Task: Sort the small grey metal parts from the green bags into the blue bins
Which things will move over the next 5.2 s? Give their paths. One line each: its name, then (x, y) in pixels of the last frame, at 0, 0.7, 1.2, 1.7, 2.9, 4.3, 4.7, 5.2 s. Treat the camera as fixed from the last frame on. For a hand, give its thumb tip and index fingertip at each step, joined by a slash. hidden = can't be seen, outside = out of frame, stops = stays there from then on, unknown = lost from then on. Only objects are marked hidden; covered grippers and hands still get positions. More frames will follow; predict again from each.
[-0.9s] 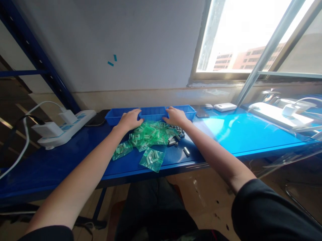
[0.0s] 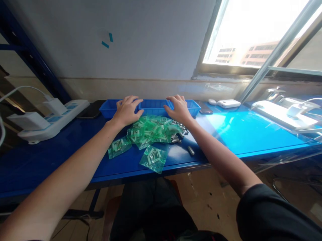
green bag of metal parts: (153, 159) (162, 150) (159, 106) (151, 106) (125, 103) hidden hidden hidden
left hand: (144, 109)/(144, 101) (157, 154)/(160, 154) (156, 108)/(156, 108) (146, 97)/(148, 110) (120, 97)/(125, 96) (151, 111)/(152, 109) (150, 113)/(151, 110) (150, 115)/(152, 111)
right hand: (166, 106)/(166, 99) (162, 107)/(159, 106) (165, 96)/(163, 97) (158, 108)/(152, 110) (159, 106)/(155, 103) (159, 112)/(156, 112) (162, 115)/(157, 114) (161, 115)/(157, 115)

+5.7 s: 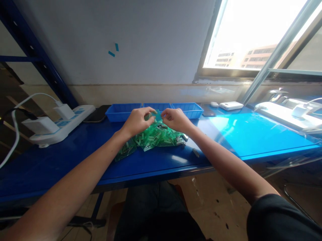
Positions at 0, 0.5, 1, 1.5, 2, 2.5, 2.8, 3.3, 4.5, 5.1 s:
green bag of metal parts: (157, 116) (156, 117) (161, 111) (155, 105) (153, 112) (118, 81) hidden hidden hidden hidden
green bag of metal parts: hidden hidden hidden hidden hidden hidden hidden hidden (153, 111) (161, 109)
left hand: (154, 118)/(156, 114) (153, 118)/(155, 114) (162, 122)/(164, 117) (150, 107)/(150, 107) (148, 101)/(154, 114) (113, 86)/(112, 84) (134, 110)/(136, 112) (143, 116)/(144, 118) (146, 105)/(152, 119) (158, 122)/(160, 122)
right hand: (165, 119)/(161, 118) (169, 117)/(166, 117) (164, 109)/(165, 112) (160, 113)/(158, 112) (162, 114)/(154, 112) (170, 110)/(167, 112) (171, 104)/(178, 112) (176, 100)/(182, 109) (161, 109)/(157, 109) (163, 106)/(168, 117)

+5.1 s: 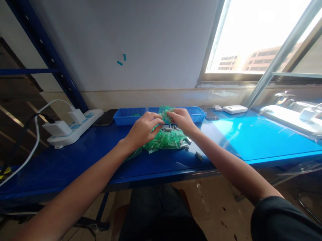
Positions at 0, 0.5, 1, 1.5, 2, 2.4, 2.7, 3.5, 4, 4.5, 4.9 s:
green bag of metal parts: (166, 114) (187, 101) (174, 106) (163, 113) (160, 113) (131, 87) hidden hidden hidden hidden hidden
left hand: (162, 126)/(164, 126) (203, 165)/(199, 152) (175, 118)/(174, 121) (159, 113)/(160, 112) (157, 109)/(158, 116) (133, 95)/(131, 91) (144, 125)/(146, 122) (151, 130)/(151, 123) (151, 122)/(151, 114) (154, 123)/(155, 123) (155, 126)/(155, 127)
right hand: (167, 111)/(172, 121) (189, 100)/(192, 109) (176, 107)/(178, 113) (164, 116)/(161, 120) (168, 116)/(159, 114) (167, 118)/(162, 115) (167, 119)/(164, 118) (159, 131)/(157, 129) (159, 126)/(161, 127) stops

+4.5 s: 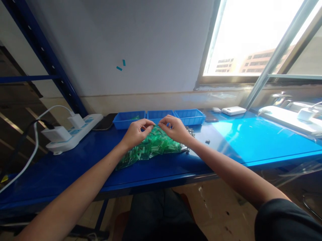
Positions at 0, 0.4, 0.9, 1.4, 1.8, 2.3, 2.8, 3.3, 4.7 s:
green bag of metal parts: (155, 131) (157, 133) (157, 134) (156, 133) (157, 133) (156, 133) (156, 133) (151, 126) hidden
left hand: (154, 126)/(155, 126) (155, 130)/(155, 130) (157, 134)/(155, 131) (156, 135)/(155, 131) (154, 131)/(155, 130) (153, 132)/(152, 132) (151, 131)/(151, 131) (153, 122)/(150, 120) (148, 121)/(149, 120)
right hand: (159, 125)/(159, 127) (159, 126)/(160, 129) (160, 127)/(160, 130) (159, 128)/(159, 131) (159, 126)/(160, 130) (159, 127)/(160, 131) (158, 126)/(159, 130) (156, 131)/(157, 128) (153, 138)/(160, 140)

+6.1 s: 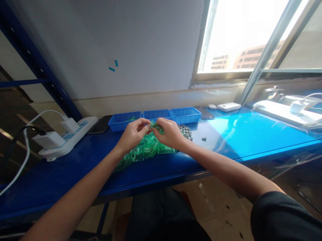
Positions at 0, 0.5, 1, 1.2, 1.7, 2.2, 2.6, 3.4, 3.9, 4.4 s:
green bag of metal parts: (155, 127) (156, 129) (155, 127) (152, 125) (120, 100) (129, 120) (129, 120) (129, 120) hidden hidden
green bag of metal parts: hidden hidden hidden hidden hidden hidden hidden (136, 137) (153, 123) (150, 121)
left hand: (154, 126)/(151, 125) (155, 127)/(152, 126) (152, 130)/(151, 127) (148, 122)/(147, 121) (117, 103)/(120, 101) (151, 132)/(152, 131) (155, 132)/(156, 129) (140, 138)/(139, 137) (149, 122)/(148, 122) (146, 115)/(152, 123)
right hand: (154, 128)/(159, 131) (153, 129)/(157, 132) (153, 129)/(158, 134) (155, 125)/(154, 126) (163, 119)/(166, 121) (167, 125)/(171, 123) (167, 123)/(170, 123) (167, 125)/(168, 123) (156, 113)/(156, 124) (159, 123)/(153, 121)

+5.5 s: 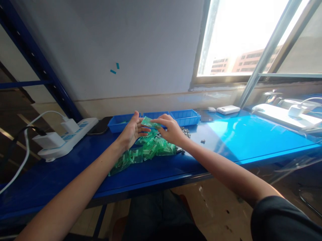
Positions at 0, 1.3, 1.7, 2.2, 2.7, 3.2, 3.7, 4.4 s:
green bag of metal parts: (149, 123) (146, 136) (132, 107) (128, 121) (128, 121) (128, 121) hidden hidden
green bag of metal parts: (120, 163) (120, 163) (120, 163) (120, 163) (122, 147) (134, 141) (154, 119) (146, 125)
left hand: (141, 113)/(149, 121) (149, 129)/(151, 130) (134, 111)/(127, 101) (131, 154)/(132, 134) (129, 144)/(130, 133) (142, 138)/(140, 136) (149, 127)/(149, 126) (145, 126)/(146, 122)
right hand: (158, 126)/(150, 124) (158, 133)/(146, 133) (160, 128)/(153, 119) (162, 124)/(159, 121) (156, 134)/(153, 131) (154, 134)/(151, 132) (159, 115)/(155, 129) (152, 130)/(149, 130)

